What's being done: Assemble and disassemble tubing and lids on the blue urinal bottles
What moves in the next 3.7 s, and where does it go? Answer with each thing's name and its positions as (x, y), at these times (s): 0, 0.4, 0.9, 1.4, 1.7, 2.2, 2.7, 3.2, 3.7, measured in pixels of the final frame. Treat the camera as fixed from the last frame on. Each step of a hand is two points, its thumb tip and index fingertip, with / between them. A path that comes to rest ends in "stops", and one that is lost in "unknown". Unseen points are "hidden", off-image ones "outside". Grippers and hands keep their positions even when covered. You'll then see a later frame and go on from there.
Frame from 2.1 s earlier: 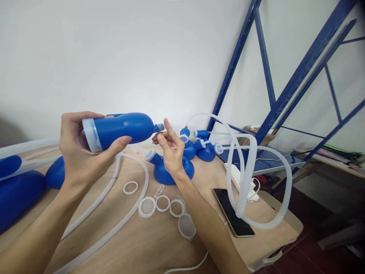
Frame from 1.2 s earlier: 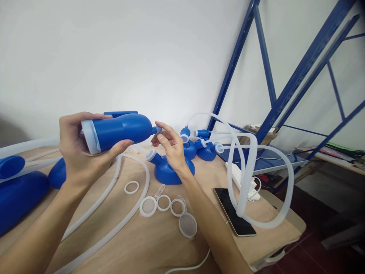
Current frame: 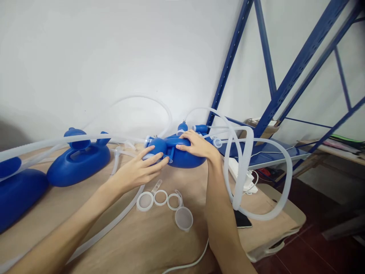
blue funnel receiver: (157, 148) (146, 147) (146, 141) (159, 106) (152, 106) (152, 107) (159, 107) (163, 125) (161, 133)
blue urinal bottle: (186, 154) (175, 162) (167, 160) (154, 144) (148, 141) (147, 139) (147, 135) (162, 149) (162, 154)
translucent corrugated tube: (57, 141) outside outside outside (12, 88) (56, 83) (89, 75) (133, 80) (148, 98)
left hand: (157, 167)/(160, 170) (148, 164)/(162, 163) (150, 170)/(164, 165) (142, 156)/(158, 149) (123, 145)/(132, 138) (68, 134)/(39, 120) (57, 122)/(47, 111) (98, 155)/(101, 146) (124, 173)/(124, 161)
right hand: (175, 146)/(177, 143) (170, 146)/(170, 148) (170, 145)/(168, 145) (176, 125)/(176, 133) (170, 125)/(172, 131) (168, 127)/(168, 129) (166, 129)/(166, 126) (168, 136)/(173, 133) (165, 142)/(171, 139)

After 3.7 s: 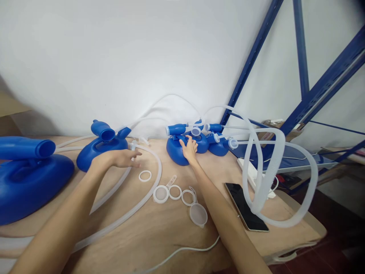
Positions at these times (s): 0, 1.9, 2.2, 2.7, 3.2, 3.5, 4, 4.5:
blue urinal bottle: (179, 151) (181, 158) stops
blue urinal bottle: (94, 155) (91, 160) (117, 165) (123, 168) (130, 166) (125, 166) (129, 165) (134, 164)
blue funnel receiver: (103, 130) (108, 130) (123, 126) (144, 134) (140, 127) (143, 133) (140, 129) (143, 131)
white plastic ring: (145, 176) (174, 140) (172, 135) (176, 142) (185, 138) (180, 142) (187, 138) (188, 138)
left hand: (143, 166)/(141, 154) (96, 139)/(96, 135) (120, 142)/(117, 137) (132, 148)/(133, 135) (134, 145)/(135, 134) (134, 147)/(135, 135) (133, 146)/(137, 133) (136, 146)/(138, 134)
right hand: (180, 139)/(185, 136) (175, 132)/(176, 137) (174, 128)/(168, 131) (189, 128)/(158, 131) (196, 133)/(168, 128) (163, 146)/(163, 130) (165, 143)/(167, 131) (172, 138)/(166, 125)

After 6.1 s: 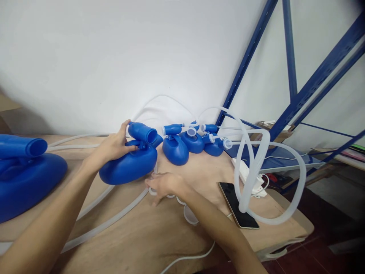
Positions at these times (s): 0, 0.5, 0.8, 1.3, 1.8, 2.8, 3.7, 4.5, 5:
blue urinal bottle: (129, 165) (133, 173) (133, 175) (132, 176) (134, 178) (132, 174) stops
blue funnel receiver: (143, 133) (143, 144) (145, 148) (145, 146) (145, 146) (148, 149) (143, 145) (140, 139) (137, 135)
white plastic ring: (168, 136) (160, 139) (162, 140) (160, 140) hidden hidden hidden hidden hidden
white plastic ring: (153, 190) (160, 184) (158, 186) (158, 180) (174, 146) (168, 143) (152, 151) (153, 137) (154, 137)
translucent lid with strap: (153, 191) (153, 191) (153, 191) (153, 191) (153, 191) (153, 191) (153, 191) (153, 191) (165, 165)
left hand: (141, 146)/(131, 122) (143, 156)/(137, 132) (145, 158)/(142, 135) (144, 155)/(139, 136) (143, 157)/(140, 141) (147, 161)/(148, 141) (143, 151)/(146, 134) (138, 147)/(137, 131) (138, 140)/(134, 124)
right hand: (157, 208)/(148, 190) (160, 204)/(156, 180) (154, 204)/(155, 184) (154, 202)/(158, 179) (164, 146)/(169, 154) (142, 157)/(152, 132) (145, 158)/(143, 140) (158, 183)/(154, 165) (161, 170)/(158, 168)

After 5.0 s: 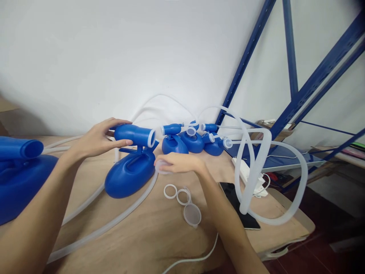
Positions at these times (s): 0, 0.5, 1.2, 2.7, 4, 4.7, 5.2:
blue funnel receiver: (135, 135) (156, 140) (158, 150) (139, 125) (136, 122) (132, 124) (128, 122)
white plastic ring: (152, 138) (178, 140) (188, 149) (159, 113) (157, 108) (161, 111) (158, 110)
translucent lid with strap: (164, 166) (184, 141) (194, 149) (163, 113) (161, 106) (164, 108) (161, 107)
left hand: (136, 140)/(132, 125) (158, 148)/(150, 129) (170, 164)/(148, 140) (145, 126)/(133, 124) (142, 125)/(128, 118) (144, 134)/(120, 115) (143, 134)/(117, 112)
right hand: (160, 171)/(157, 169) (184, 130)/(178, 125) (176, 143)/(168, 116) (168, 142)/(157, 139) (169, 139)/(160, 134) (166, 145)/(158, 143) (161, 140)/(159, 139)

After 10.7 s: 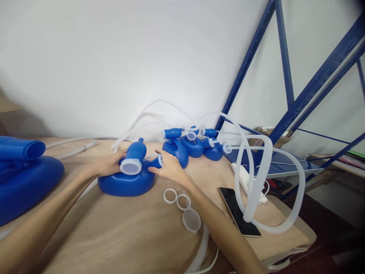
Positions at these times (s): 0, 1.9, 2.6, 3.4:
translucent corrugated tube: (204, 244) (204, 192) (204, 192) (206, 226)
right hand: (148, 168)/(154, 150) (146, 162)/(148, 162) (148, 163)/(150, 162) (161, 177)/(160, 157)

